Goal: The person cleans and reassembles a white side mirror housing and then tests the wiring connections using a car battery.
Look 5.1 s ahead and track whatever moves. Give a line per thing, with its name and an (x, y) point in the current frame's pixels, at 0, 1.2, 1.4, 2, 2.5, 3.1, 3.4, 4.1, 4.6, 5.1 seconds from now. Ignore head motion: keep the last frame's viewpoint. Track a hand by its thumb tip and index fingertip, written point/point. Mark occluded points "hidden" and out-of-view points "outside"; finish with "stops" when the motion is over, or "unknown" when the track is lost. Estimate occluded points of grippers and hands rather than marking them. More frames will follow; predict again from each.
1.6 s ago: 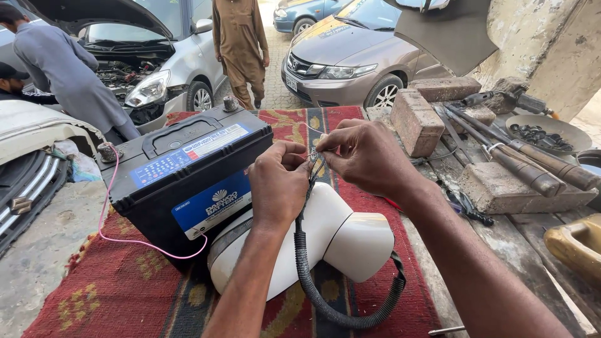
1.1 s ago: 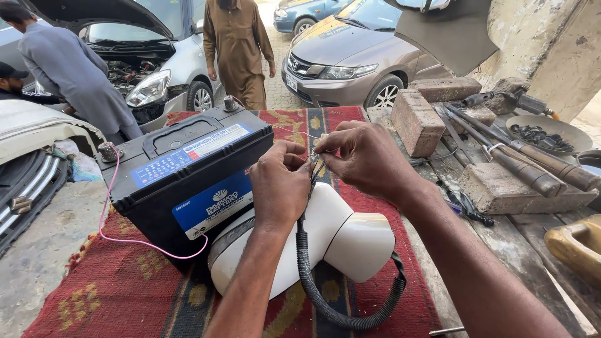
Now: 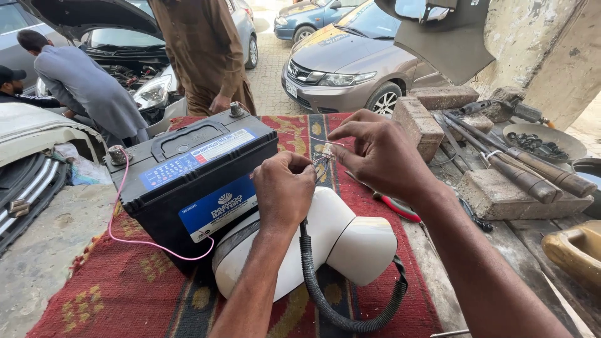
black ribbed mirror wiring harness with white connector: (307, 258) (304, 282) (304, 285) (301, 287) (295, 282) (294, 266) (294, 266) (299, 270) (304, 276) (297, 271)
thin pink test wire: (134, 242) (128, 251) (130, 253) (128, 253) (133, 226) (183, 198) (198, 169) (170, 211) (183, 207) (196, 172)
thin pink test wire: (299, 133) (302, 144) (302, 144) (302, 144) (302, 144) hidden hidden hidden hidden (280, 136)
left hand: (308, 169)/(311, 162) (311, 176)/(310, 172) (309, 179)/(313, 174) (308, 178)/(311, 172) (306, 170)/(305, 167) (305, 163)/(292, 171) (310, 174)/(314, 174) (311, 177)/(316, 179) (302, 169)/(309, 164) (307, 179)/(312, 173)
right hand: (338, 151)/(327, 140) (199, 246)/(196, 241) (197, 245)/(191, 241) (219, 257)/(207, 262) (216, 227)/(203, 228) (261, 168)/(245, 159) (293, 157)/(283, 140) (288, 158)/(275, 151) (237, 164)/(222, 161) (298, 160)/(288, 151)

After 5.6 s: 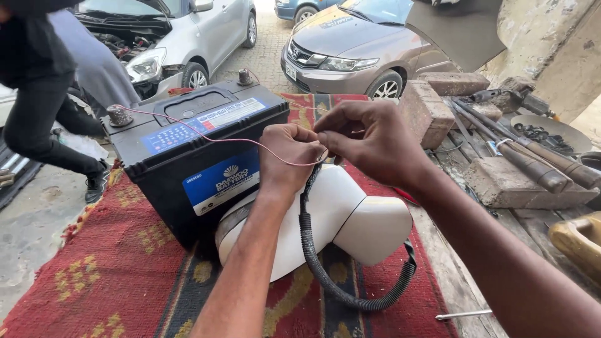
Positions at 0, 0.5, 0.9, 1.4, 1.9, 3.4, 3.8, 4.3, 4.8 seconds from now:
black ribbed mirror wiring harness with white connector: (307, 236) (297, 235) (294, 237) (292, 237) (291, 237) (301, 238) stops
thin pink test wire: (214, 141) (207, 139) (202, 140) (202, 137) (202, 135) (208, 139) stops
thin pink test wire: (296, 103) (302, 108) (305, 108) (302, 108) (300, 108) (305, 107) stops
left hand: (322, 148)/(326, 142) (314, 146)/(315, 139) (316, 148)/(314, 139) (314, 150)/(315, 140) (316, 150)/(315, 138) (321, 147)/(318, 138) (323, 147)/(321, 138) (325, 147)/(322, 139) (330, 148)/(327, 139)
right hand: (321, 140)/(316, 131) (331, 143)/(321, 140) (328, 137)/(320, 134) (334, 139)/(326, 135) (333, 138)/(326, 134) (334, 155)/(328, 148) (335, 156)/(330, 150) (337, 149)/(331, 145) (338, 135)/(334, 129)

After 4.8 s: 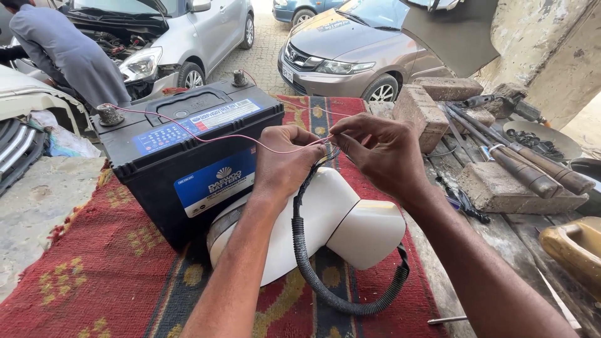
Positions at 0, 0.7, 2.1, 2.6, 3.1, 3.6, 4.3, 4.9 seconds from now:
thin pink test wire: (207, 141) (206, 142) (203, 142) (204, 141) (203, 142) (200, 140) (195, 140) (199, 140)
thin pink test wire: (305, 107) (307, 103) (309, 104) (311, 99) (309, 101) (312, 93) (310, 94) (307, 93)
right hand: (334, 137)/(331, 132) (332, 135)/(328, 126) (332, 144)/(329, 136) (332, 143)/(327, 137) (331, 146)/(327, 140) (345, 142)/(340, 127) (330, 144)/(326, 133) (334, 151)/(328, 144)

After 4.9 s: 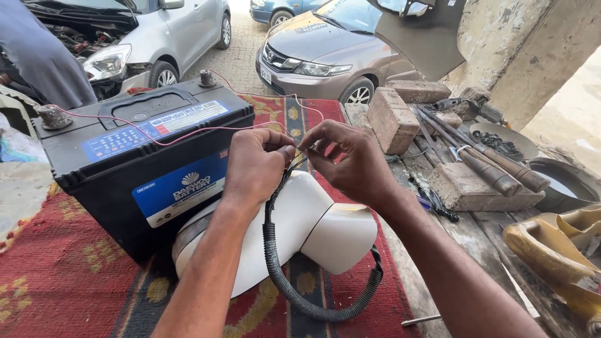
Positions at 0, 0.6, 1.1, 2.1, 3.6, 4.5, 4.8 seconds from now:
thin pink test wire: (165, 145) (169, 145) (169, 143) (164, 141) (163, 141) (153, 143) (151, 143)

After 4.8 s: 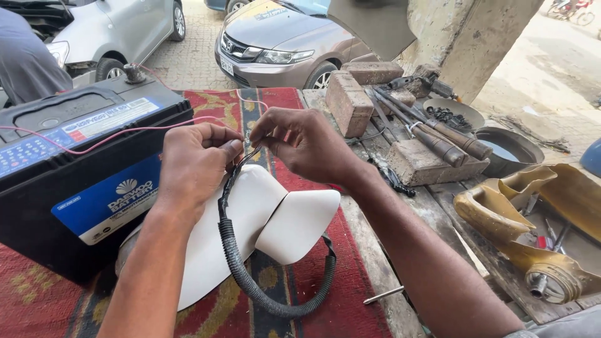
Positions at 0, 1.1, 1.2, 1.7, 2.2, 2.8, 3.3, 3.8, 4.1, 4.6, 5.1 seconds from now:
black ribbed mirror wiring harness with white connector: (229, 244) (235, 246) (237, 246) (254, 240) (250, 237) (257, 228) (257, 227) (254, 231) (262, 226) (257, 228) (265, 226)
thin pink test wire: (80, 152) (83, 153) (82, 153) (98, 154) (101, 137) (103, 141) (103, 141) (106, 141) (104, 143) (97, 155) (104, 147)
thin pink test wire: (221, 91) (206, 87) (223, 62) (205, 70) (209, 74) (207, 75) (209, 76) (216, 89) (217, 89) (186, 88) (201, 103)
left hand: (244, 143)/(245, 138) (249, 143)/(249, 137) (249, 144)/(249, 136) (256, 147)/(257, 137) (251, 141)/(252, 127) (250, 148)/(257, 133) (251, 145)/(252, 125) (243, 146)/(255, 133) (248, 148)/(256, 134) (249, 145)/(255, 136) (253, 148)/(260, 138)
right hand: (263, 142)/(252, 142) (270, 117)/(261, 113) (280, 103)/(270, 99) (271, 114)/(250, 124) (254, 124)/(249, 124) (251, 128)/(247, 127) (249, 131)/(245, 129) (254, 130)/(254, 129) (260, 128)/(258, 129) (285, 107)/(271, 104) (221, 136)/(230, 132)

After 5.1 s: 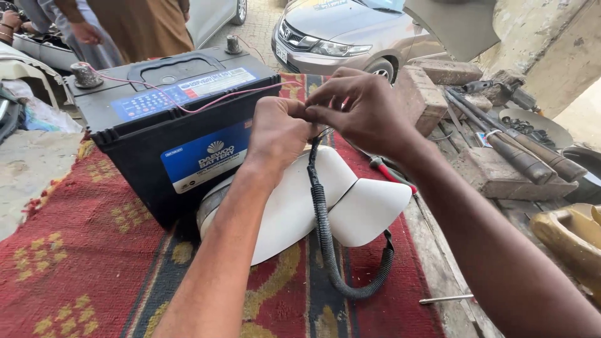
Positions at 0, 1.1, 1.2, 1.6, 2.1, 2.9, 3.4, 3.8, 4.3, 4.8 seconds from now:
black ribbed mirror wiring harness with white connector: (321, 208) (326, 205) (323, 204) (317, 207) (315, 211) (314, 211) (315, 213) (307, 221) (292, 230) (293, 234)
thin pink test wire: (192, 111) (202, 97) (201, 97) (201, 100) (201, 101) (199, 111) (195, 115) (193, 116) (178, 126) (207, 119)
thin pink test wire: (282, 81) (286, 90) (288, 90) (285, 86) (282, 86) (272, 70) (270, 71) (274, 77) stops
left hand: (320, 131)/(329, 123) (321, 129)/(325, 116) (320, 128)/(324, 116) (316, 128)/(323, 120) (316, 126)/(321, 121) (318, 125)/(324, 125) (319, 122)/(325, 127) (321, 133)/(325, 136) (311, 136)/(316, 134) (315, 135)/(318, 129)
right hand: (297, 114)/(305, 112) (324, 113)/(324, 106) (328, 111)/(327, 105) (325, 112)/(323, 105) (320, 115)/(321, 109) (322, 117)/(322, 107) (337, 110)/(340, 101) (346, 82)/(336, 94) (308, 139)/(300, 122) (293, 130)/(289, 132)

